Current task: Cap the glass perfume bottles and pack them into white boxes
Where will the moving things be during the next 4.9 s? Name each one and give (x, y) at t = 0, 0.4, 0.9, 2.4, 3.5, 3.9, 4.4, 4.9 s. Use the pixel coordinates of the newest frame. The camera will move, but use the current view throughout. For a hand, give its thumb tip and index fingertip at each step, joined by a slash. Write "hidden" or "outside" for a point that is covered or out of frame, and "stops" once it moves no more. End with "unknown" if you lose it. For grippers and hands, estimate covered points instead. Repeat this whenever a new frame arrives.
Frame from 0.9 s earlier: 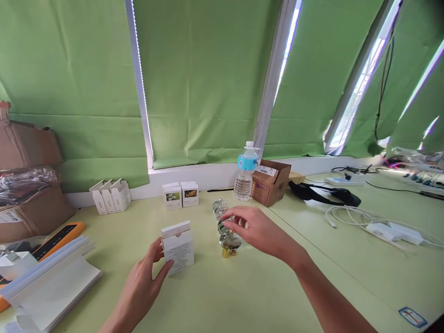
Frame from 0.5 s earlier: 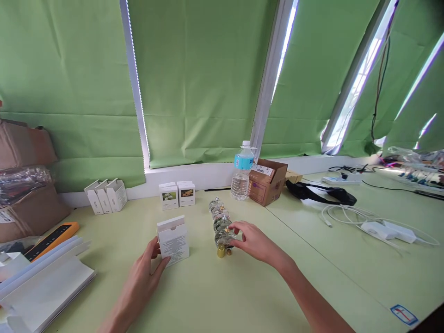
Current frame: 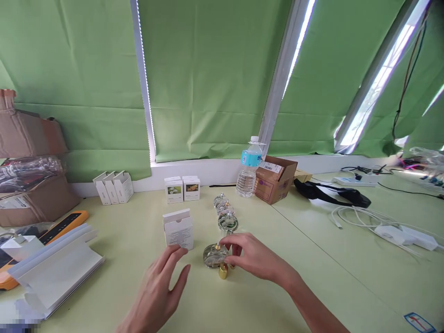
glass perfume bottle with gold neck: (216, 256) (199, 271) stops
left hand: (184, 270)/(187, 252) (199, 278)/(200, 268) (197, 280)/(198, 267) stops
right hand: (224, 260)/(219, 253) (230, 267)/(226, 262) (235, 268)/(233, 267) (203, 264)/(188, 264) (201, 267)/(191, 267) (200, 265)/(192, 272) (197, 264)/(193, 267) (197, 265)/(194, 272)

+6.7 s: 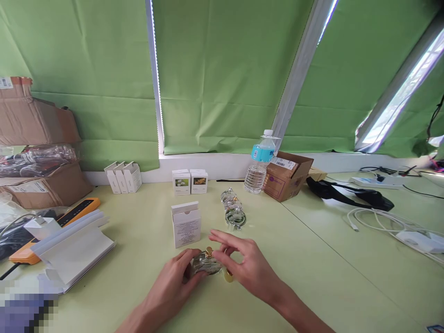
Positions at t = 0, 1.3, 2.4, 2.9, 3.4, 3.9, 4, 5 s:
white perfume box: (186, 226) (186, 226) (190, 230) (191, 232) (193, 234) (196, 234) (194, 233) (192, 233)
glass perfume bottle with gold neck: (206, 264) (201, 265) (192, 226) (189, 232) (192, 236) (191, 237) (191, 234) hidden
gold bottle cap: (228, 276) (207, 253) (213, 223) (196, 231) (195, 237) (195, 236) (194, 234) hidden
left hand: (204, 272)/(206, 260) (204, 271)/(207, 259) (184, 239)/(196, 237) (185, 240)/(188, 227) (186, 243)/(192, 229) (184, 245)/(192, 230) (183, 243)/(184, 228) (185, 234)/(175, 216)
right hand: (216, 252)/(209, 234) (208, 260)/(205, 255) (203, 233)/(201, 219) (197, 240)/(188, 226) (197, 245)/(190, 234) (202, 239)/(195, 243) (204, 240)/(198, 235) (207, 234)/(204, 213)

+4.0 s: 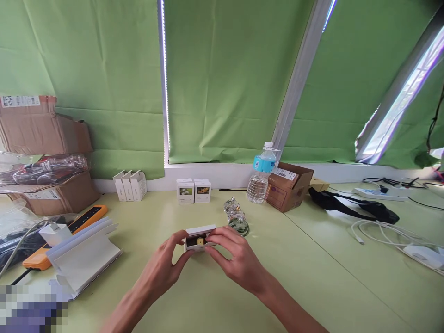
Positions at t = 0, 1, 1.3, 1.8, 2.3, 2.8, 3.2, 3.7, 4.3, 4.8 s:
white perfume box: (200, 241) (198, 242) (198, 245) (198, 245) (202, 250) (199, 260) (188, 228) (186, 196) stops
left hand: (189, 251)/(190, 236) (191, 242)/(182, 224) (188, 242)/(192, 233) (190, 247)/(198, 235) (196, 251)/(205, 246) (203, 260)/(202, 248) (171, 229)/(174, 230) (171, 233)/(173, 241) (152, 221)/(159, 242) (151, 222)/(155, 240)
right hand: (210, 248)/(204, 243) (212, 243)/(210, 222) (211, 245)/(204, 232) (212, 243)/(202, 232) (208, 246)/(207, 226) (206, 258)/(197, 234) (198, 225)/(187, 214) (192, 195)/(186, 186) (139, 204)/(139, 197) (126, 195)/(128, 190)

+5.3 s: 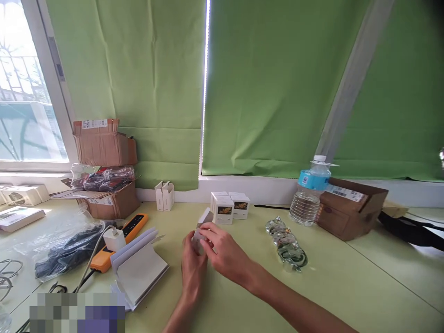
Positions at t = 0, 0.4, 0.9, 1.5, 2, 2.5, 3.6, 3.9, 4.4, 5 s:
white perfume box: (201, 235) (246, 256) (271, 255) (271, 255) (271, 255) (271, 255) (271, 255) (289, 280) (276, 276) (269, 272)
white cardboard insert: (139, 268) (139, 268) (139, 268) (146, 255) (174, 233) (251, 280) (268, 253) (264, 247) (265, 249) (253, 254)
right hand: (205, 240)/(196, 236) (255, 329)/(241, 326) (279, 301)/(262, 295) (273, 307)/(257, 296) (272, 308)/(257, 300) (273, 309)/(255, 280) (293, 251)/(281, 247) (280, 243)/(270, 237) (281, 245)/(271, 237) (270, 253)/(264, 258)

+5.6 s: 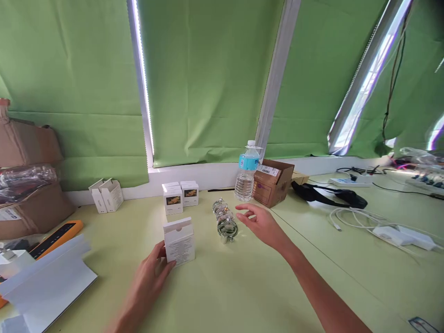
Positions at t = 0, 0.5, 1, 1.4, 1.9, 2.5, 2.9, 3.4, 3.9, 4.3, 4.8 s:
glass perfume bottle with silver neck: (228, 228) (228, 230) (207, 264) (199, 269) (199, 268) (198, 270) (198, 270) (198, 268) (199, 268) (197, 271) (196, 271)
silver bottle cap: hidden hidden (225, 274) (225, 274) (225, 274) (225, 274) (225, 274) (225, 274) (220, 251) (198, 256) (199, 256)
left hand: (174, 259)/(174, 244) (167, 253)/(159, 235) (193, 279)/(191, 255) (195, 278)/(194, 263) (193, 279)/(194, 265) stops
right hand: (237, 214)/(234, 209) (233, 235)/(229, 227) (215, 269)/(211, 268) (230, 258)/(228, 256) (217, 250)/(217, 254) (201, 261)/(193, 260) (202, 260)/(193, 264) (211, 252)/(205, 246) (217, 254)/(210, 253) (198, 263)/(187, 244) (199, 271)/(187, 243)

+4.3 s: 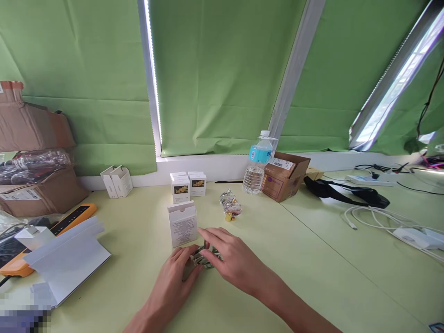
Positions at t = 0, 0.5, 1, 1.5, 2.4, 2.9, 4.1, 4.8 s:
white perfume box: (182, 225) (182, 225) (182, 225) (184, 224) (202, 239) (197, 235) (205, 239) (205, 246)
glass perfume bottle with silver neck: (205, 258) (205, 258) (206, 258) (210, 256) (204, 243) (200, 249) (202, 243) hidden
silver bottle cap: (207, 244) (208, 244) (209, 245) (213, 247) (228, 244) (215, 252) (205, 242) hidden
left hand: (201, 265)/(202, 251) (199, 264)/(203, 251) (183, 247)/(183, 229) (179, 222)/(182, 220) (192, 252)/(193, 234) (184, 247)/(195, 229) (191, 253)/(187, 235) (193, 243)/(192, 232)
right hand: (207, 251)/(197, 231) (207, 258)/(197, 231) (208, 261)/(214, 260) (212, 263)/(213, 257) (221, 250)/(214, 234) (214, 254)/(204, 242) (224, 252)/(215, 238) (222, 244)/(217, 223)

